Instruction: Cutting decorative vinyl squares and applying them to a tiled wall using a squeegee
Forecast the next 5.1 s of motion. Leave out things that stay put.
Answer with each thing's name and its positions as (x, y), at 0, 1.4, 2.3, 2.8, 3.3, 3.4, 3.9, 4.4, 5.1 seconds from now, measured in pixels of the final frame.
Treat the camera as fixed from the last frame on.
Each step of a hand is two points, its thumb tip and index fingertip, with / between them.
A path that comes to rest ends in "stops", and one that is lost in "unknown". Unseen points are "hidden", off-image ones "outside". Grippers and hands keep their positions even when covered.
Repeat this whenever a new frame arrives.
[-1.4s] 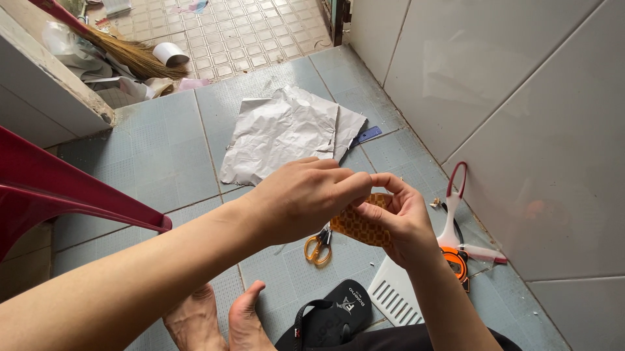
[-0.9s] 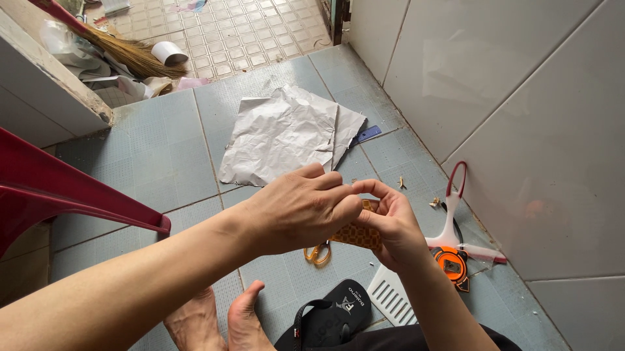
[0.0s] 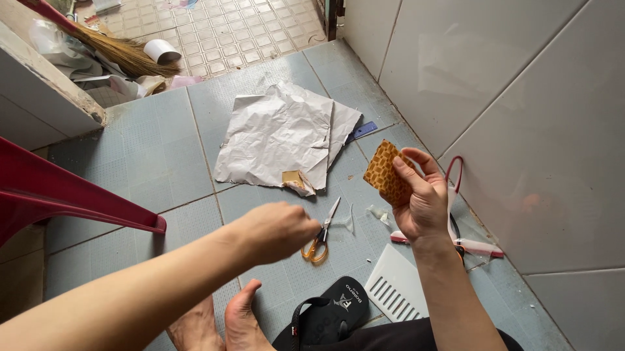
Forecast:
orange patterned vinyl square: (390, 174) (377, 184) (366, 199) (366, 201) (365, 200) stops
orange-handled scissors: (323, 232) (323, 270) (329, 239) stops
left hand: (299, 232)/(300, 236) (328, 266)/(319, 258) (339, 261)/(336, 232) (335, 259)/(336, 234) (334, 260)/(334, 234) (334, 259)/(334, 232) (331, 259)/(330, 229) (332, 257)/(329, 227) (337, 260)/(333, 230)
right hand: (398, 157)/(404, 151) (388, 172)/(387, 172) (374, 187)/(371, 193) (372, 188)/(370, 194) (371, 189)/(369, 194) (371, 189)/(368, 193) (369, 189)/(368, 193) (367, 189)/(368, 191) (364, 187)/(366, 191)

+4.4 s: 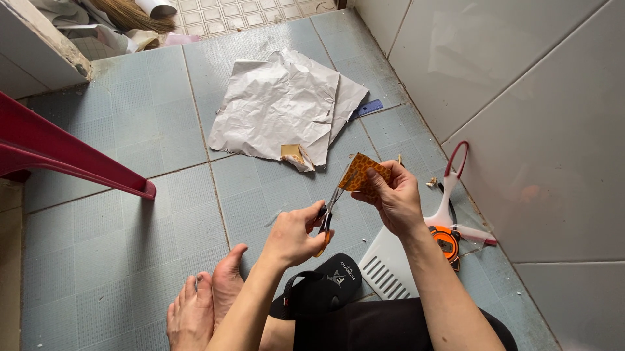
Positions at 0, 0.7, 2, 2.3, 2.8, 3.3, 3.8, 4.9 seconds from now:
orange patterned vinyl square: (364, 176) (362, 176) (355, 182) (355, 182) (353, 183) (354, 185) (353, 186) (347, 196)
orange-handled scissors: (326, 214) (330, 216) (328, 204) (328, 203) (328, 199) (328, 200) (327, 199) (304, 228)
left hand: (327, 235)/(325, 205) (332, 238)/(329, 208) (333, 226)/(325, 196) (331, 226)/(327, 199) (329, 224)/(327, 196) (326, 228)/(328, 197) (324, 224)/(329, 201) (298, 244)/(290, 233)
right hand: (370, 168)/(370, 170) (366, 166)/(367, 170) (353, 172)/(354, 176) (354, 171)/(355, 176) (350, 173)/(351, 178) (352, 173)/(353, 177) (350, 172)/(352, 177) (343, 187)/(364, 190)

